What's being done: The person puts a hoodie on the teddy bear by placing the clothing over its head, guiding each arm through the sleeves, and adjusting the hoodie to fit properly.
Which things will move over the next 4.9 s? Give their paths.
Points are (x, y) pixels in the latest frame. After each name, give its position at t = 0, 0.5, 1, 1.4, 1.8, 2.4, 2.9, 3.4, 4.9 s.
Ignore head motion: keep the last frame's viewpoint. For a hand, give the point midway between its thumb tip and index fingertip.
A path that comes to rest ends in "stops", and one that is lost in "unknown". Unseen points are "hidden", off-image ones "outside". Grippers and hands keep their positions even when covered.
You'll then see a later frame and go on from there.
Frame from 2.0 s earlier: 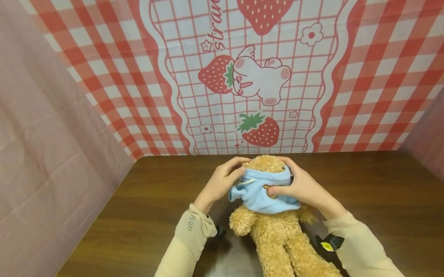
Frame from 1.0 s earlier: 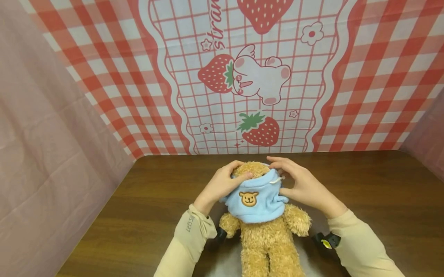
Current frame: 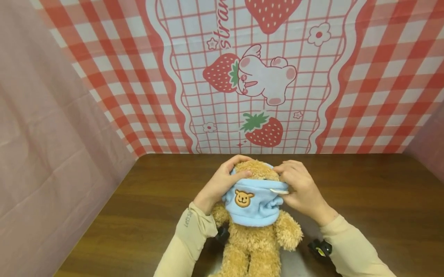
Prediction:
tan plush teddy bear: (253, 229) (264, 229) (266, 230) (265, 230) (267, 230) (273, 230) (276, 233) (276, 238) (279, 239)
light blue toy hoodie: (253, 202) (259, 202) (257, 202) (257, 201) (260, 202) (263, 201) (271, 203) (276, 210) (283, 210)
left hand: (256, 166) (261, 167) (260, 168) (260, 167) (263, 167) (257, 165) (256, 168) (263, 173) (261, 182)
right hand: (282, 185) (293, 180) (282, 176) (285, 182) (286, 182) (290, 179) (291, 165) (282, 175) (285, 177)

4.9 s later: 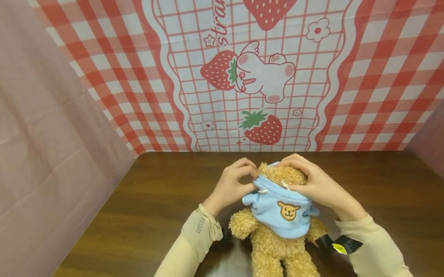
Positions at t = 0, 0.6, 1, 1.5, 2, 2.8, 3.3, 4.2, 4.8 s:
tan plush teddy bear: (277, 237) (278, 239) (277, 239) (269, 235) (273, 238) (277, 231) (268, 242) (256, 221) (254, 225)
light blue toy hoodie: (281, 209) (284, 210) (283, 211) (281, 209) (287, 212) (293, 207) (280, 219) (257, 194) (258, 197)
left hand: (259, 181) (264, 179) (255, 183) (256, 180) (269, 182) (270, 184) (274, 185) (249, 167) (252, 163)
right hand: (283, 175) (282, 177) (282, 176) (279, 174) (290, 178) (304, 170) (284, 178) (278, 176) (281, 183)

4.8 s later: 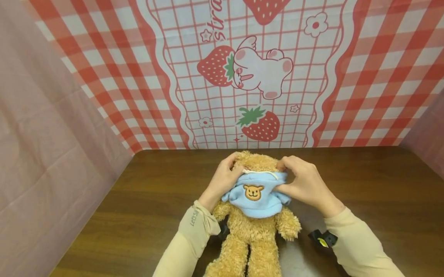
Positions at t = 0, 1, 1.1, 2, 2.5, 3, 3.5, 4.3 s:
tan plush teddy bear: (253, 222) (258, 219) (259, 218) (252, 224) (257, 228) (256, 223) (257, 216) (262, 208)
light blue toy hoodie: (256, 194) (257, 190) (256, 189) (251, 194) (253, 198) (253, 190) (256, 187) (267, 173)
right hand: (279, 180) (283, 173) (284, 171) (279, 172) (288, 177) (284, 175) (286, 175) (279, 167)

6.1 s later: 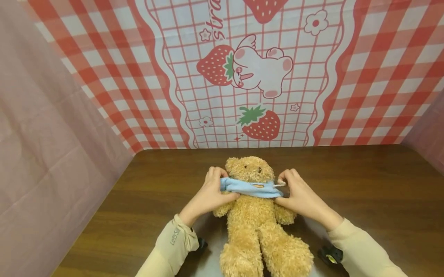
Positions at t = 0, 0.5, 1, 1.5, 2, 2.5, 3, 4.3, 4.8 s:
tan plush teddy bear: (254, 215) (254, 214) (263, 217) (264, 212) (256, 209) (249, 208) (245, 207) (259, 213) (255, 214)
light blue toy hoodie: (252, 188) (254, 188) (262, 187) (264, 182) (256, 183) (247, 181) (244, 182) (258, 185) (256, 188)
left hand: (239, 187) (239, 191) (251, 191) (250, 193) (246, 193) (235, 186) (225, 191) (238, 199) (244, 198)
right hand: (280, 191) (279, 191) (284, 180) (285, 180) (276, 191) (268, 191) (271, 191) (282, 199) (280, 197)

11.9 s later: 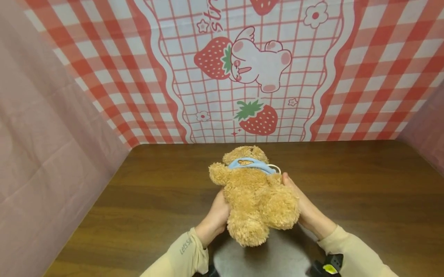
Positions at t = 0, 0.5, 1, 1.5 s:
tan plush teddy bear: (250, 191) (254, 194) (254, 198) (254, 205)
light blue toy hoodie: (251, 165) (257, 170) (252, 173) (253, 179)
left hand: (245, 189) (236, 190) (236, 184) (242, 188)

